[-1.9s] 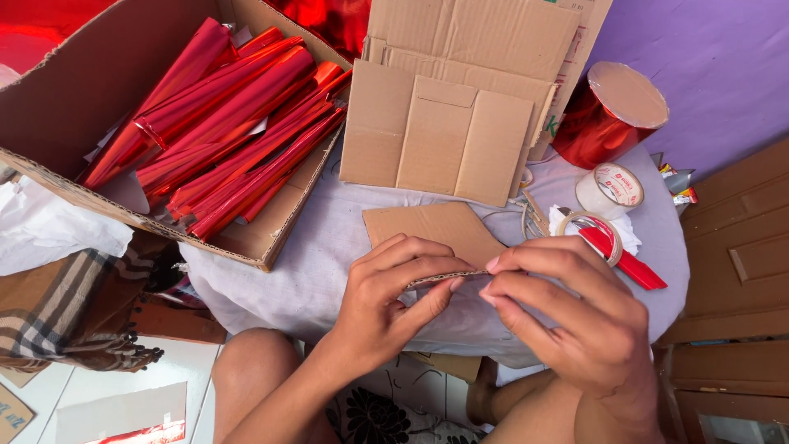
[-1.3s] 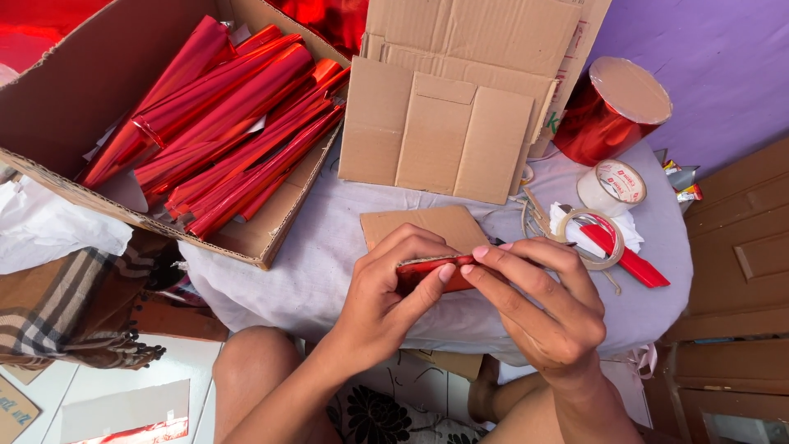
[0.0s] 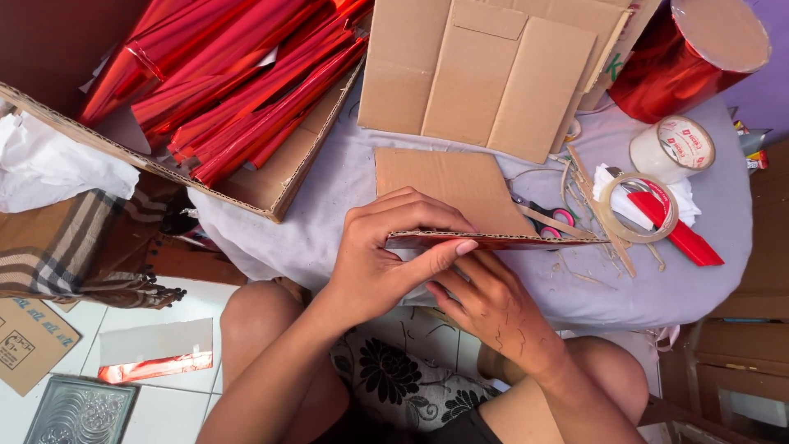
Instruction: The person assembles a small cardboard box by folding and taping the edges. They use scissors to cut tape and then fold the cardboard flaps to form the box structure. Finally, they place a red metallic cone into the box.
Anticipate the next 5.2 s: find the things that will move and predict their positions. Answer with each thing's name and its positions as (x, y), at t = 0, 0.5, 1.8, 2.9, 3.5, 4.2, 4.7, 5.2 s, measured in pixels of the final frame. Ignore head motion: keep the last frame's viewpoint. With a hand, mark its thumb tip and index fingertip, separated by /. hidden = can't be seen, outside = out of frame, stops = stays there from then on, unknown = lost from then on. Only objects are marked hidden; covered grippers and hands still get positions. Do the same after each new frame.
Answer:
left hand: (471, 244)/(472, 234) (473, 246)/(471, 240) (481, 261)/(496, 236) (461, 231)/(475, 210) (464, 241)/(476, 222) (465, 246)/(478, 227) (461, 245)/(474, 229) (450, 230)/(462, 200)
right hand: (433, 280)/(432, 265) (458, 270)/(453, 255) (533, 241)/(520, 244) (496, 280)/(486, 253) (455, 282)/(449, 275) (460, 274)/(455, 273) (512, 253)/(502, 242) (525, 277)/(525, 270)

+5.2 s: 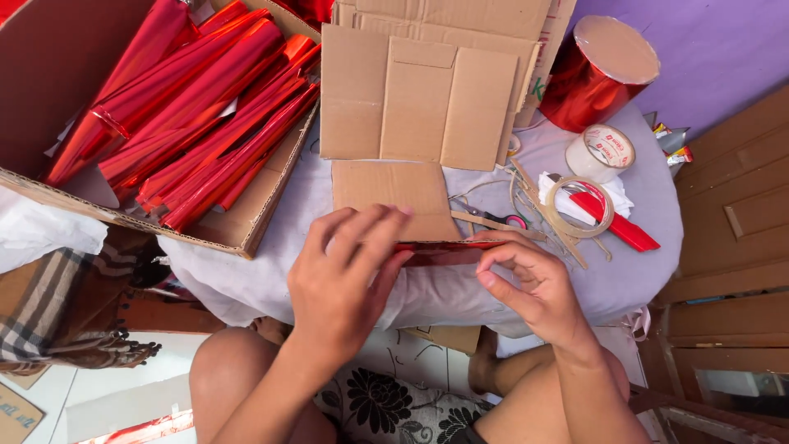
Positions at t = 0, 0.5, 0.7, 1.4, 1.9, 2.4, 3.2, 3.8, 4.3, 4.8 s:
red foil-covered cardboard piece: (409, 220) (390, 225) (386, 220) (385, 214) (387, 212) (394, 217) (412, 204) (414, 203) (424, 201) (421, 205)
left hand: (404, 241)/(406, 211) (420, 253)/(423, 258) (428, 253)/(421, 250) (430, 249)/(419, 238) (424, 250)/(416, 240) (424, 256)/(422, 250) (369, 232)/(364, 227) (376, 208)/(344, 139) (390, 220)/(358, 154) (398, 244)/(365, 166)
right hand: (482, 277)/(481, 271) (486, 246)/(488, 241) (456, 234)/(456, 227) (454, 238)/(454, 235) (442, 249)/(440, 257) (445, 254)/(449, 232) (481, 199)/(497, 156) (464, 209)/(465, 199) (500, 275)/(527, 146) (457, 255)/(505, 159)

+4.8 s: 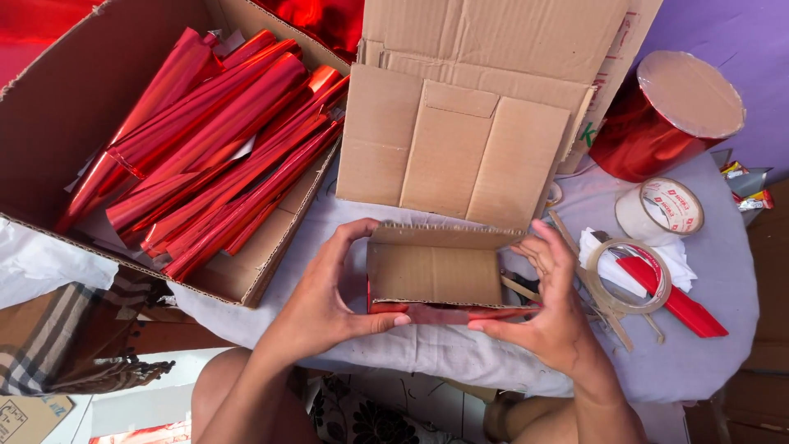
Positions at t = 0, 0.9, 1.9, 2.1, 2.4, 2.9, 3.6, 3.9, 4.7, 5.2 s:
red foil-covered cardboard piece: (438, 274) (431, 291) (435, 259) (438, 253) (433, 279) (411, 264) (409, 268) (378, 271) (372, 272) (404, 276)
cardboard piece with green panel: (449, 146) (449, 146) (449, 146) (449, 146) (449, 146) (449, 146) (477, 138) (450, 230) (476, 233) (508, 266)
left hand: (406, 322)/(378, 227) (291, 253)/(364, 262) (422, 324)/(354, 203) (412, 288)/(354, 208) (385, 318)/(353, 200) (385, 317)/(355, 219) (384, 324)/(355, 216) (384, 310)/(304, 188) (396, 306)/(334, 190) (398, 323)/(375, 216)
right hand: (475, 330)/(540, 226) (540, 288)/(522, 280) (436, 364)/(519, 260) (456, 344)/(549, 250) (506, 350)/(555, 242) (517, 277)/(548, 221) (558, 192)/(569, 187) (587, 287)/(540, 271) (552, 274)/(570, 208) (575, 239)/(567, 224)

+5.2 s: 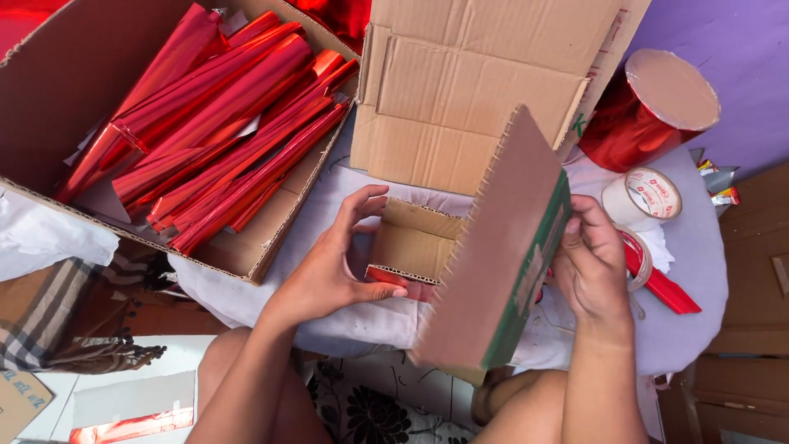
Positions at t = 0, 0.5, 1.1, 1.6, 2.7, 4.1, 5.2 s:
red foil-covered cardboard piece: (413, 249) (436, 247) (407, 245) (394, 239) (424, 233) (468, 313) (449, 277)
cardboard piece with green panel: (505, 247) (631, 246) (484, 271) (475, 270) (646, 173) (501, 193) (516, 182)
left hand: (407, 293)/(386, 191) (404, 285)/(382, 197) (412, 290)/(381, 202) (399, 288)/(366, 192) (393, 273)/(363, 174) (434, 328)/(412, 197) (424, 279)/(385, 174)
right hand: (570, 220)/(562, 206) (579, 179)/(546, 153) (526, 274)/(522, 185) (533, 372)/(502, 217) (650, 235)/(656, 216) (553, 220)/(552, 207) (534, 242)/(534, 240)

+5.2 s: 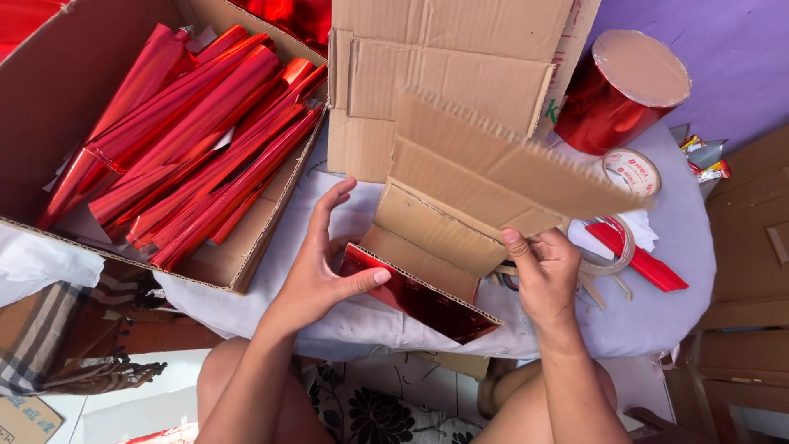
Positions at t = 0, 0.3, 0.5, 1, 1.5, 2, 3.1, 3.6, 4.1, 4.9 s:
red foil-covered cardboard piece: (425, 271) (423, 278) (419, 281) (415, 278) (410, 315) hidden (391, 306) (331, 230) hidden hidden
cardboard piece with green panel: (481, 173) (469, 227) (476, 171) (474, 170) (432, 256) (413, 261) (371, 218) (422, 225) (392, 242) (394, 242)
left hand: (395, 275)/(352, 175) (390, 287)/(362, 186) (384, 271)/(362, 187) (381, 248)/(376, 209) (380, 252)/(376, 215) (318, 238)/(354, 208) (296, 211)/(366, 191) (382, 271)/(291, 198) (370, 266)/(346, 192) (378, 299)/(330, 186)
right hand: (510, 231)/(510, 229) (494, 238)/(492, 238) (502, 236)/(494, 230) (494, 249)/(508, 200) (513, 262)/(489, 265) (447, 329)/(460, 244) (382, 358)/(429, 246) (441, 285)/(498, 202) (419, 309)/(445, 220) (446, 308)/(501, 205)

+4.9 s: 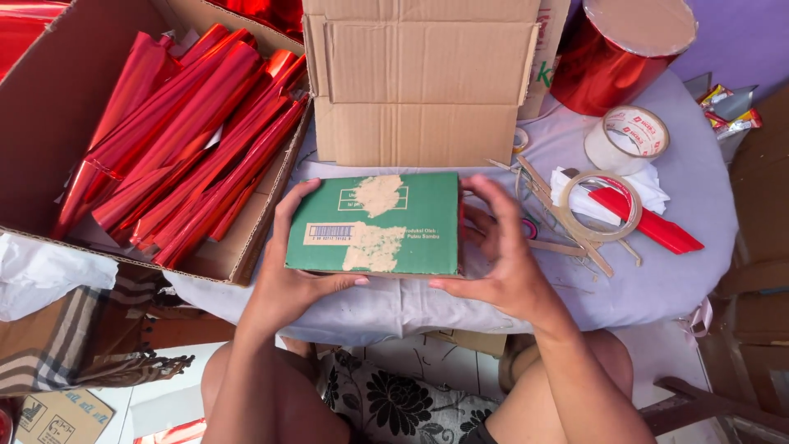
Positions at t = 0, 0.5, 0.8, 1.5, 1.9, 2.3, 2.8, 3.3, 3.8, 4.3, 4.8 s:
red foil-covered cardboard piece: hidden (456, 226) (400, 200) (416, 209) (413, 222) (431, 282) (443, 173) (436, 214) (434, 206) (442, 189) (456, 170)
cardboard piece with green panel: (375, 226) (390, 221) (388, 240) (391, 245) (382, 243) (385, 270) (423, 229) (345, 186) (309, 167) (290, 155) (275, 168)
left hand: (364, 283)/(306, 175) (398, 308)/(365, 206) (403, 285)/(357, 182) (400, 295)/(348, 176) (383, 304)/(349, 184) (388, 326)/(365, 207) (393, 312)/(340, 177) (359, 238)/(343, 182) (361, 228)/(344, 201) (365, 233)/(350, 199) (330, 215)/(337, 200)
right hand: (434, 288)/(480, 179) (447, 292)/(489, 195) (409, 285)/(458, 178) (417, 291)/(426, 210) (413, 294)/(422, 213) (415, 299)/(426, 209) (433, 289)/(442, 208) (471, 219)/(501, 153) (470, 294)/(512, 147) (533, 188)/(512, 163) (481, 212)/(481, 189)

